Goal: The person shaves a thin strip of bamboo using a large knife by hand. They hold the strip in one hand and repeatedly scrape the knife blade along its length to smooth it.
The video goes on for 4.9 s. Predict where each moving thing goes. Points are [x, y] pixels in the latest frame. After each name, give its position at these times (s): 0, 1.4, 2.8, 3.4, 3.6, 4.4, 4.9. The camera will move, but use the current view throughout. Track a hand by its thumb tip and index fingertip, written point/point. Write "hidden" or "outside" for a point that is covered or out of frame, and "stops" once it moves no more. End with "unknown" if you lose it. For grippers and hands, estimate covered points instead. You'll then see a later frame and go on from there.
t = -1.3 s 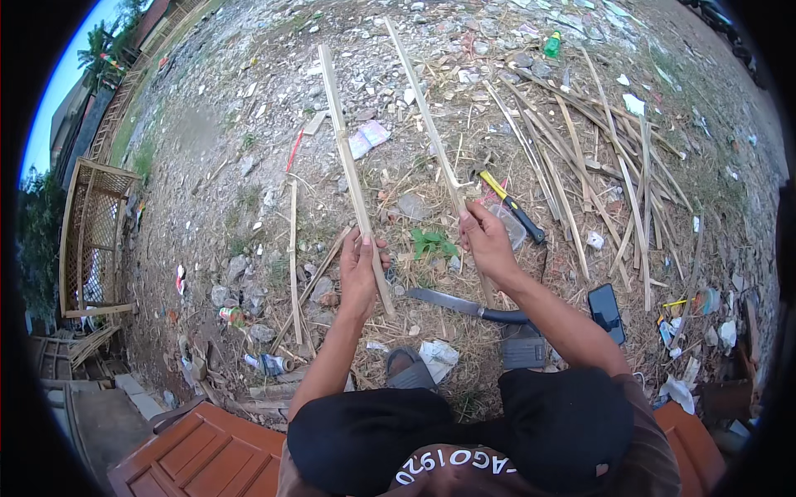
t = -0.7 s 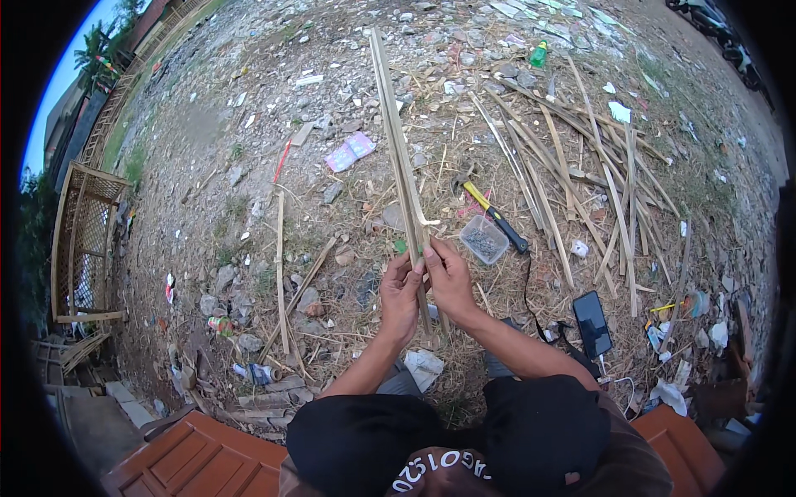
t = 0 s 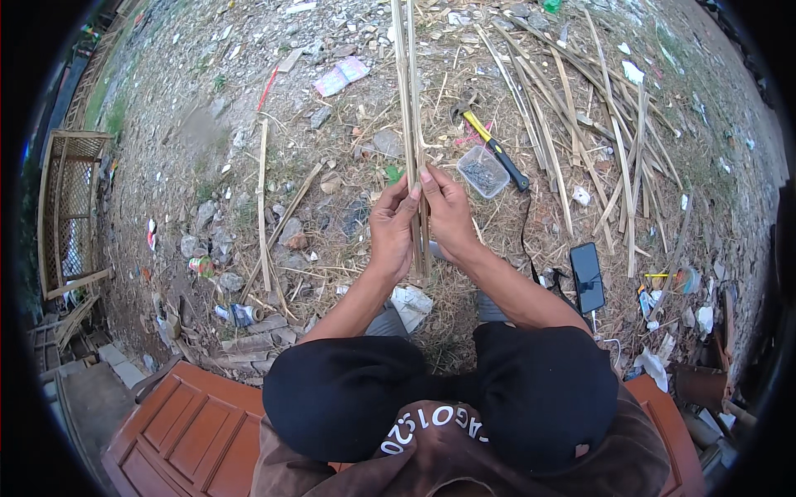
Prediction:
bamboo strip: [418, 130] [310, 103] [342, 55] [333, 63] [342, 66] [334, 67] [342, 72]
bamboo strip: [407, 130] [301, 216] stops
large knife with black handle: [434, 250] [440, 244] [411, 86] [412, 38] [412, 102] [400, 87] [402, 95]
left hand: [414, 191]/[414, 177] [206, 10]/[220, 17] outside/[267, 8] outside/[258, 9] outside/[266, 10] outside/[257, 9] outside/[269, 10]
right hand: [423, 174]/[409, 171] [460, 262]/[467, 231] [410, 153]/[419, 154] [390, 138]/[399, 137] [399, 151]/[410, 153] [398, 149]/[410, 147] [398, 154]/[410, 156]

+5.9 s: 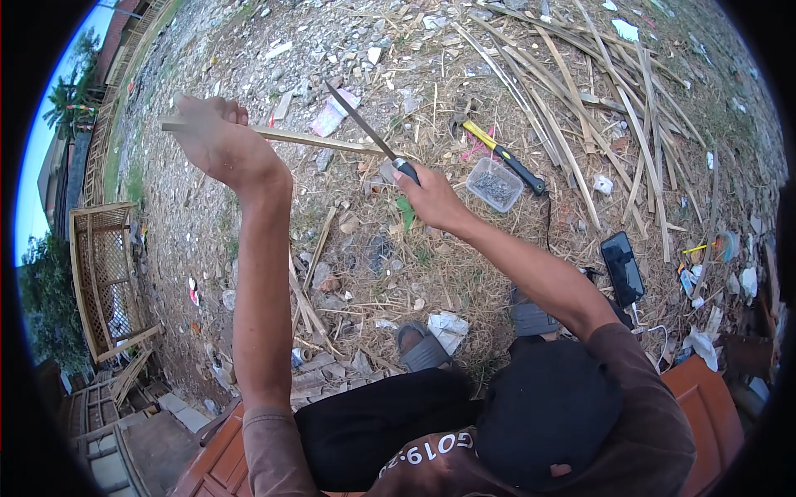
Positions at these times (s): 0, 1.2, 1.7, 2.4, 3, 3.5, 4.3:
bamboo strip: [296, 137] [304, 163] [299, 165] [295, 171] [288, 167] [298, 166] [281, 171]
large knife with black handle: [376, 138] [344, 174] [349, 167] [318, 178] [360, 162] [378, 160] [387, 183]
left hand: [180, 102]/[207, 103] [141, 220]/[200, 183] [137, 220]/[195, 183] [149, 211]/[201, 189] [151, 202]/[201, 180] [155, 213]/[204, 200] [129, 192]/[183, 175]
right hand: [394, 175]/[408, 181] [376, 216]/[388, 209] [380, 205]/[398, 202] [376, 206]/[390, 200] [384, 208]/[398, 200] [403, 198]/[415, 196] [410, 207]/[421, 205]

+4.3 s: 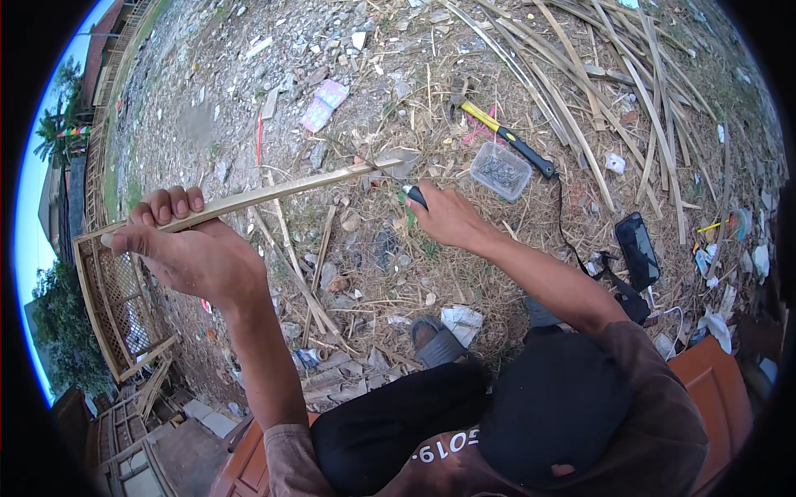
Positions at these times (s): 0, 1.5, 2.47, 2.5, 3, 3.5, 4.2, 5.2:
bamboo strip: [264, 194] [280, 191] stops
large knife with black handle: [388, 176] [411, 180] [346, 172] [373, 174] [346, 172] [365, 169] [389, 170] [350, 173]
left hand: [106, 256]/[160, 217] [103, 265]/[156, 227] [113, 286]/[165, 243] [112, 284]/[166, 242] [113, 289]/[165, 245] [117, 294]/[169, 246] [116, 285]/[171, 237] [108, 291]/[162, 244]
right hand: [415, 201]/[427, 196] [430, 197]/[444, 200] [379, 214]/[395, 208] [388, 205]/[403, 200] [387, 210]/[402, 204] [411, 197]/[422, 193] [418, 191]/[432, 187] [390, 201]/[406, 199]

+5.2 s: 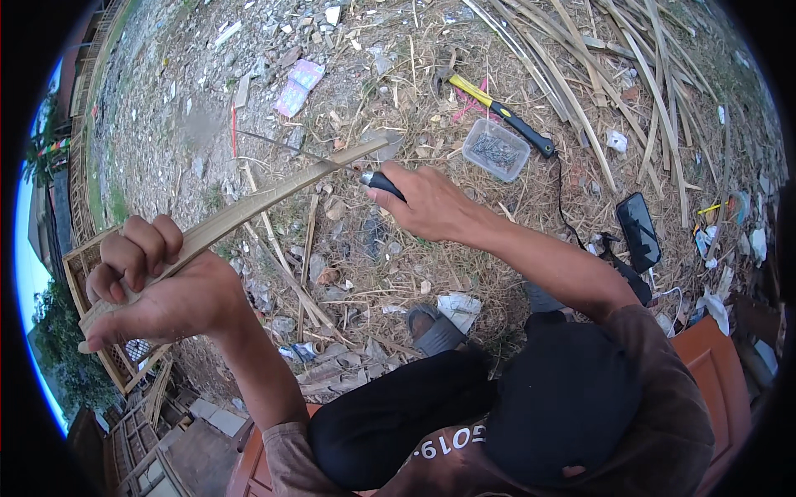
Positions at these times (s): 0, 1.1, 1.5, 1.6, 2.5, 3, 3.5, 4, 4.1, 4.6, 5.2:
bamboo strip: [246, 209] [240, 214] [234, 199] [234, 202] [360, 186] [292, 187] [221, 226] [174, 244] [175, 253] [181, 243] [192, 180]
large knife with black handle: [330, 163] [376, 157] [409, 147] [419, 159] [534, 46] outside [477, 42] [452, 50] [458, 33] [351, 23] [205, 168]
left hand: [84, 363]/[129, 286] [99, 363]/[130, 285] [95, 281]/[111, 231] [106, 272]/[121, 236] [225, 309]/[231, 290] [167, 154]/[162, 90] [103, 196]/[123, 167] [75, 312]/[79, 294] [83, 323]/[85, 308] [96, 315]/[105, 303] [89, 209]/[99, 178]
right hand: [376, 191]/[393, 186] [403, 176]/[422, 177] [429, 174]/[430, 183] [439, 185]/[441, 193] [507, 62]/[513, 82] [175, 63]/[233, 44] [516, 36]/[516, 21] [496, 42]/[491, 34] [475, 30]/[471, 24] [392, 18]/[395, 8] [284, 205]/[278, 159]

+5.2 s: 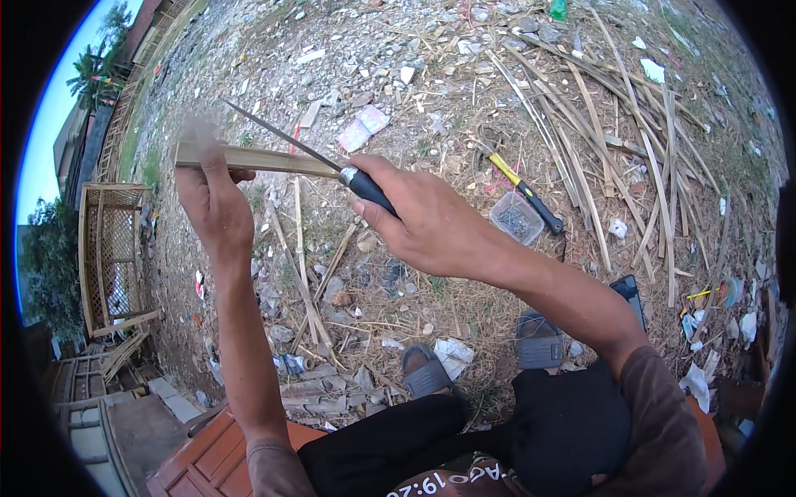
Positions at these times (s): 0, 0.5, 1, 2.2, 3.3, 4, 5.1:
bamboo strip: [292, 163] [282, 168] [301, 175] [310, 179] [307, 178] [305, 181] [316, 181]
large knife with black handle: [317, 157] [306, 174] [352, 179] [367, 185] [431, 202] [432, 213] [308, 210]
left hand: [203, 136]/[211, 121] [193, 149]/[202, 154] [183, 156]/[193, 166] [165, 157]/[180, 165] [161, 159]/[170, 162] [168, 159]/[182, 169] [174, 152]/[216, 158]
right hand: [367, 203]/[369, 173] [365, 226]/[362, 186] [387, 222]/[380, 190] [403, 220]/[395, 194] [448, 228]/[447, 220] [456, 239]/[458, 231] [370, 280]/[364, 222]

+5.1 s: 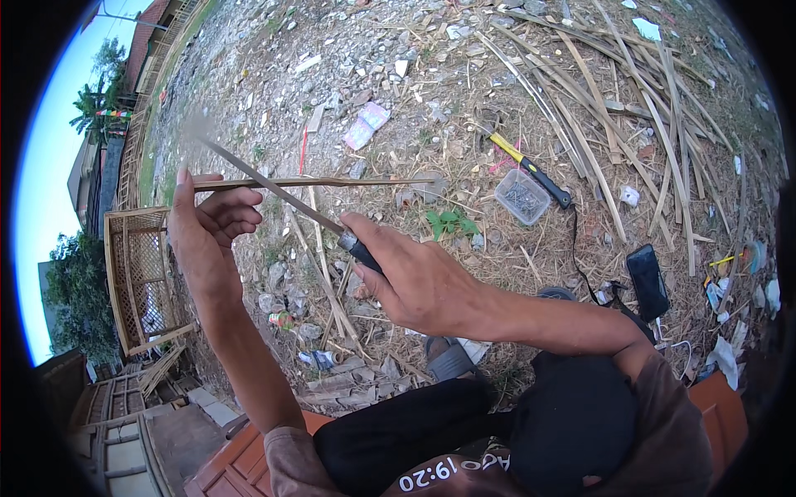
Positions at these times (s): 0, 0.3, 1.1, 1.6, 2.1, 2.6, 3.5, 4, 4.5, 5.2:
large knife with black handle: [305, 209] [344, 191] [353, 189] [324, 205] [363, 185] [397, 185] [451, 198] [441, 196] [399, 203] [372, 192]
left hand: [181, 175]/[220, 174] [177, 180]/[212, 172] [171, 189]/[208, 175] [176, 187]/[213, 179] [173, 180]/[212, 174] [166, 195]/[203, 184] [160, 188]/[195, 179] [161, 185]/[195, 178] [171, 190]/[194, 193] [189, 186]/[223, 210]
right hand: [369, 267]/[357, 213] [385, 246]/[381, 203] [391, 239]/[387, 203] [392, 238]/[383, 203] [408, 226]/[401, 196] [432, 219]/[431, 207] [462, 218]/[464, 213] [458, 220]/[462, 214] [407, 222]/[409, 204] [389, 223]/[396, 209]

